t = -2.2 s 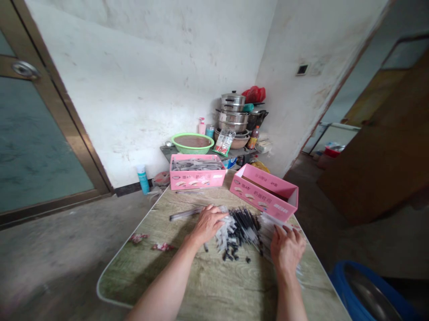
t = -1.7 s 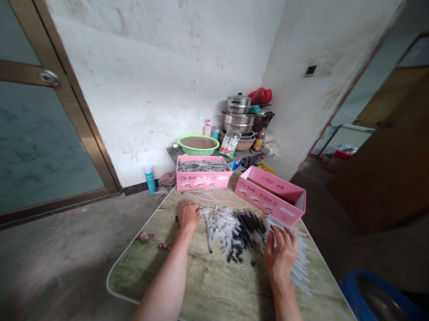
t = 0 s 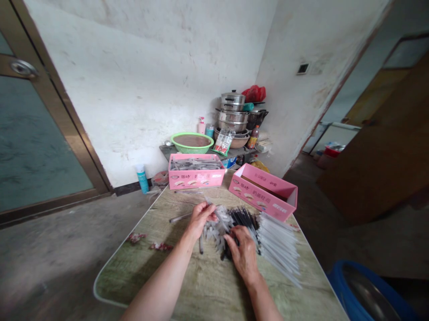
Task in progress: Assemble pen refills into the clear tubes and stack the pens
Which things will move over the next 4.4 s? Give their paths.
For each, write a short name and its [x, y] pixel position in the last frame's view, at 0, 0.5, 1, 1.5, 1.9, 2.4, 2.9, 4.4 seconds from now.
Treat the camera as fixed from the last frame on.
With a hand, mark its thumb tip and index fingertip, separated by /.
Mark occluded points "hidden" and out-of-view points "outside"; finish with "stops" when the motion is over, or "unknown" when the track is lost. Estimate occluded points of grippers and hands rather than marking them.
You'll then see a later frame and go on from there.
clear pen tube: [207, 207] [208, 206] [208, 207] [208, 207] [208, 207] [208, 206] [211, 208] [198, 202]
left hand: [216, 206]/[215, 209] [217, 206]/[215, 209] [217, 206]/[214, 209] [216, 206]/[214, 209] [217, 206]/[214, 209] [215, 206]/[213, 209] [207, 201]/[206, 204] [201, 199]/[201, 201]
right hand: [228, 235]/[228, 235] [228, 235]/[228, 236] [229, 235]/[226, 235] [228, 234]/[229, 234] [227, 236]/[227, 233] [229, 235]/[227, 234] [246, 232]/[245, 230] [252, 231]/[251, 229]

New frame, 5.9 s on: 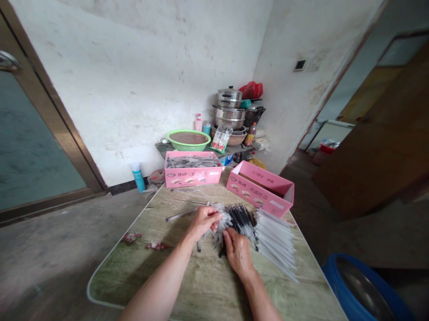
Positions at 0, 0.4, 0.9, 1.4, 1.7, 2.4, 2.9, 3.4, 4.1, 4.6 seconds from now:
clear pen tube with dark end: [178, 215] [178, 215] [178, 215] [178, 215] [178, 215] [178, 215] [178, 215] [178, 215] [174, 217] [192, 197]
clear pen tube: [220, 219] [229, 229] [224, 225] [223, 224] [229, 245] [227, 241] [232, 231] [279, 219] [276, 219] hidden
left hand: [224, 214]/[221, 220] [226, 220]/[229, 218] [225, 215]/[222, 218] [224, 214]/[221, 217] [226, 218]/[225, 219] [225, 214]/[222, 218] [216, 206]/[215, 211] [214, 209]/[216, 204] [192, 211]/[195, 209] [199, 196]/[198, 191]
right hand: [225, 232]/[223, 240] [233, 229]/[226, 240] [226, 231]/[222, 240] [225, 231]/[223, 238] [228, 229]/[220, 241] [228, 228]/[219, 237] [227, 232]/[225, 229] [271, 223]/[270, 217] [264, 223]/[264, 216] [229, 233]/[227, 227]

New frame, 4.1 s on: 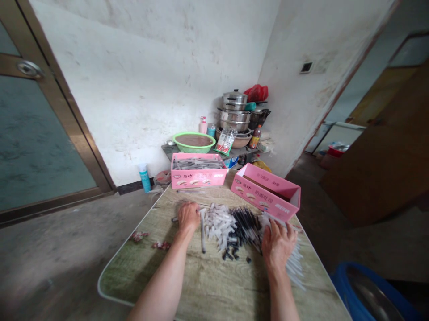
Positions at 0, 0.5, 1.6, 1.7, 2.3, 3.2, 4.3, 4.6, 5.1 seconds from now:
clear pen tube with dark end: [180, 218] [199, 198] [207, 203] [207, 203] [206, 203] [207, 203] [207, 203] [192, 201] [228, 221]
left hand: [196, 212]/[200, 211] [204, 198]/[203, 192] [216, 204]/[215, 204] [216, 204]/[215, 204] [216, 204]/[214, 205] [216, 204]/[214, 205] [213, 203]/[213, 202] [192, 194]/[190, 197] [229, 219]/[229, 217]
right hand: [269, 227]/[269, 220] [234, 235]/[231, 229] [231, 235]/[229, 237] [230, 235]/[229, 237] [230, 234]/[230, 235] [229, 234]/[230, 234] [233, 234]/[232, 233] [246, 232]/[245, 233] [235, 235]/[232, 229]

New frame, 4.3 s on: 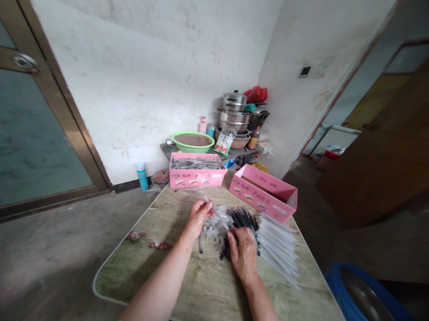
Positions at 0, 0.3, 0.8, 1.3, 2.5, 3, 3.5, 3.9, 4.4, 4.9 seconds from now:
clear pen tube with dark end: [205, 203] [190, 200] [226, 221] [227, 230] [227, 226] [227, 225] [227, 225] [227, 225] [226, 228] [226, 229]
left hand: [212, 203]/[211, 202] [190, 194]/[189, 197] [227, 219]/[227, 217] [227, 218]/[230, 218] [226, 217]/[222, 222] [224, 215]/[216, 224] [226, 214]/[218, 225] [228, 216]/[224, 224] stops
right hand: [231, 234]/[229, 233] [244, 233]/[243, 233] [233, 235]/[230, 229] [229, 234]/[222, 241] [230, 234]/[227, 241] [228, 234]/[228, 237] [230, 234]/[228, 236] [230, 234]/[229, 239] [230, 232]/[223, 241] [228, 232]/[223, 242]

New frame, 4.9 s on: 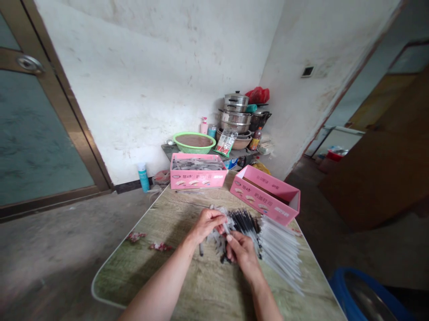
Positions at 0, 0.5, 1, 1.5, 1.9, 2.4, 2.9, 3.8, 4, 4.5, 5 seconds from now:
clear pen tube with dark end: [200, 250] [200, 250] [200, 250] [200, 250] [198, 238] [195, 214] [201, 208] [206, 210] stops
clear pen tube with dark end: [227, 231] [236, 236] [285, 228] [280, 227] hidden hidden hidden hidden hidden hidden hidden
left hand: [228, 218]/[228, 223] [215, 204]/[215, 208] [224, 219]/[228, 216] [196, 204]/[197, 198] [201, 218]/[203, 214] [197, 199]/[194, 196] [210, 204]/[207, 198] stops
right hand: [229, 234]/[224, 245] [230, 237]/[228, 238] [275, 229]/[274, 224] [273, 230]/[272, 223] [257, 233]/[255, 224] [234, 240]/[230, 234] [225, 241]/[224, 248] [229, 238]/[226, 241] [228, 238]/[227, 240] stops

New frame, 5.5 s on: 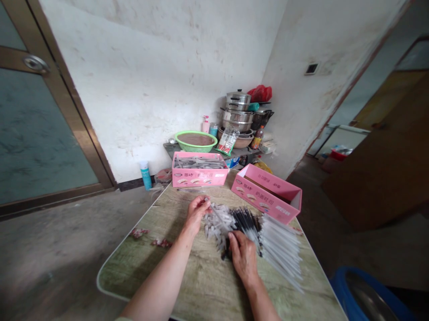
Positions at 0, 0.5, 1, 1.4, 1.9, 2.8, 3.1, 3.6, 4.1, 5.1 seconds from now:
clear pen tube with dark end: [208, 206] [199, 202] [231, 243] [240, 242] [239, 277] [226, 225] [229, 232] [229, 230] stops
left hand: [211, 202]/[209, 199] [205, 199]/[202, 197] [226, 217]/[229, 211] [217, 206]/[217, 202] [213, 204]/[212, 200] [216, 205]/[217, 203] [223, 211]/[225, 210] [226, 213]/[227, 219] [223, 209]/[222, 217] [221, 210]/[225, 212]
right hand: [230, 235]/[228, 239] [234, 235]/[235, 232] [231, 233]/[226, 246] [239, 231]/[235, 234] [255, 293]/[251, 296] [241, 220]/[239, 224] [231, 227]/[226, 239] stops

